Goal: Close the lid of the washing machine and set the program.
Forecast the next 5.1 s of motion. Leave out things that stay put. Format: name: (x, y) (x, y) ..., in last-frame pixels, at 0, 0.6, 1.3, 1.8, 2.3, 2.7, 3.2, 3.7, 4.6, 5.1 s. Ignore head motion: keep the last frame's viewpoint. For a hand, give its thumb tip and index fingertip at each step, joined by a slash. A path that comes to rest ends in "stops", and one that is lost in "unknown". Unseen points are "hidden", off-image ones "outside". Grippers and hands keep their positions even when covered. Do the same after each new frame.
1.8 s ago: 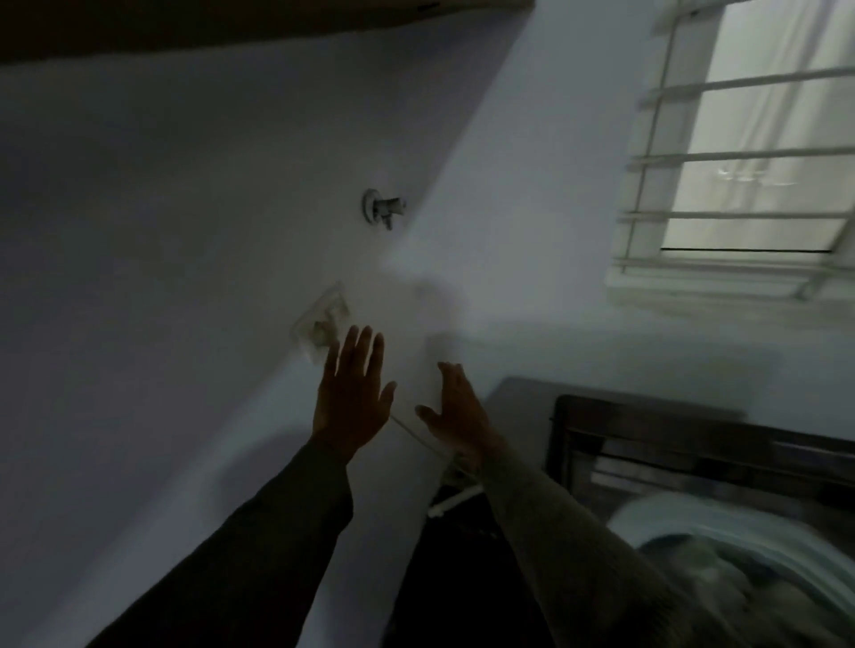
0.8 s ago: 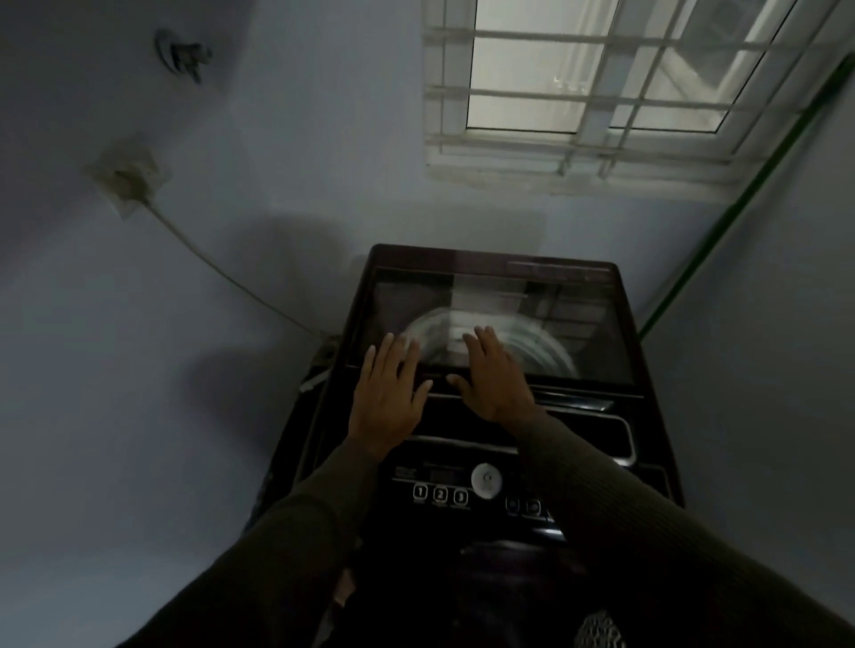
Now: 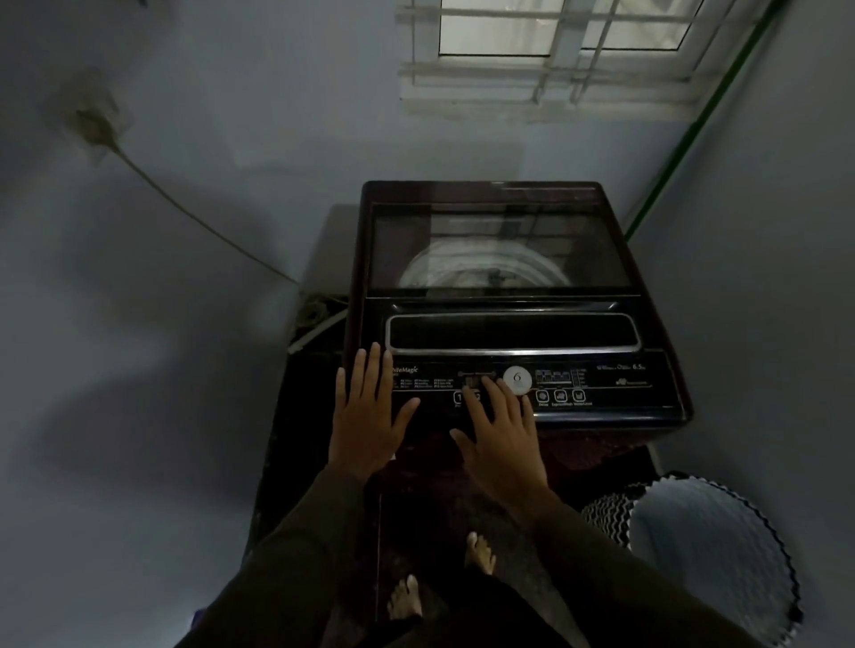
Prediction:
right hand: (455, 430)/(470, 388) (469, 448)/(466, 388) (466, 463)/(468, 399) (469, 464)/(468, 400) (468, 465)/(469, 400) (469, 464)/(468, 400) (470, 465)/(469, 399) (467, 470)/(468, 400) stops

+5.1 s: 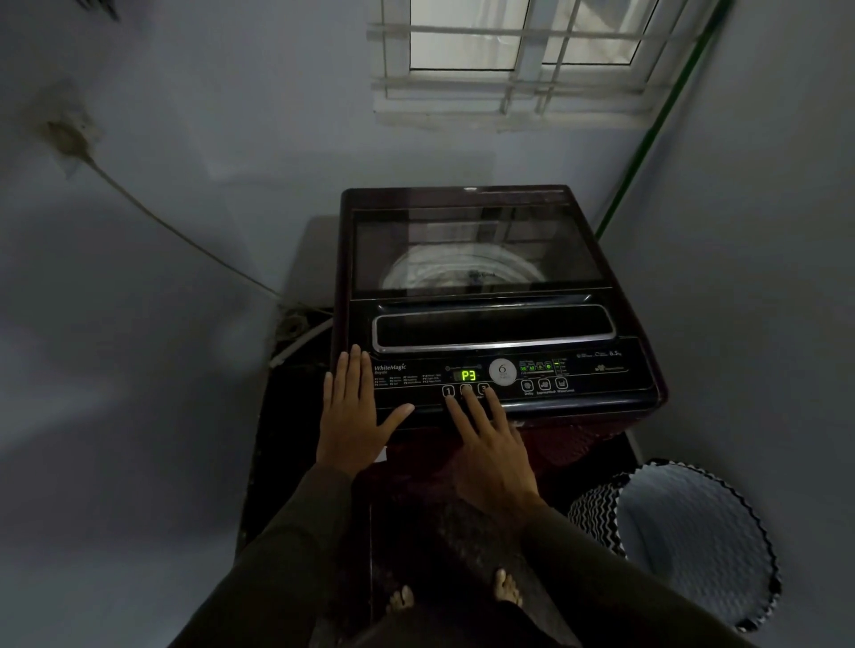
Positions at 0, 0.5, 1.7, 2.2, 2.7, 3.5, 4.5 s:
right hand: (456, 461)/(454, 392) (459, 461)/(454, 390) (451, 463)/(453, 393) (452, 464)/(452, 393) (451, 466)/(453, 394) (472, 443)/(489, 386) (472, 446)/(486, 386)

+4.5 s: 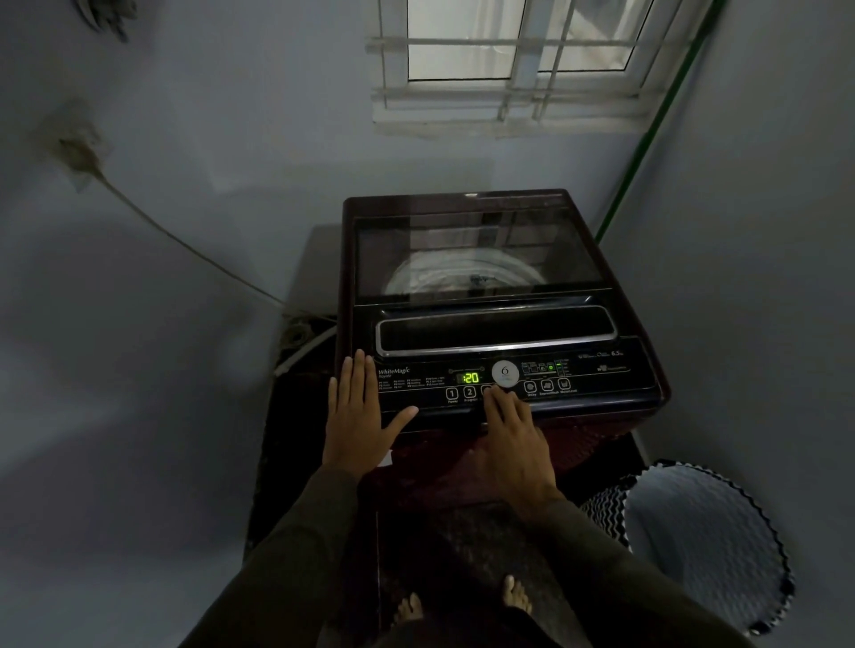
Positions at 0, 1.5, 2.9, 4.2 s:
right hand: (476, 447)/(489, 387) (514, 445)/(523, 387) (526, 444)/(534, 387) (490, 442)/(497, 388)

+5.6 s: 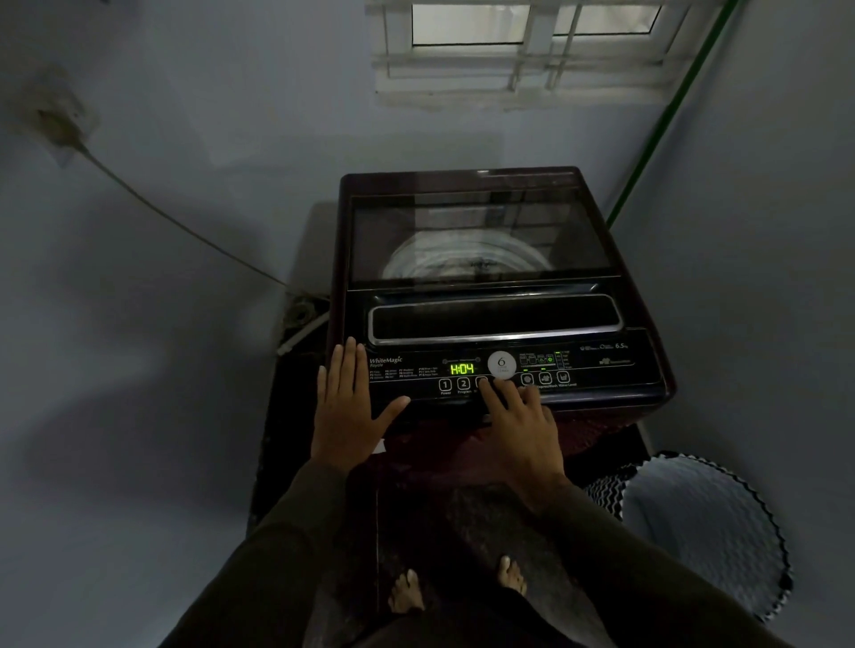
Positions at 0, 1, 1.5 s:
right hand: (487, 448)/(488, 389) (479, 428)/(488, 387) (488, 400)/(496, 376)

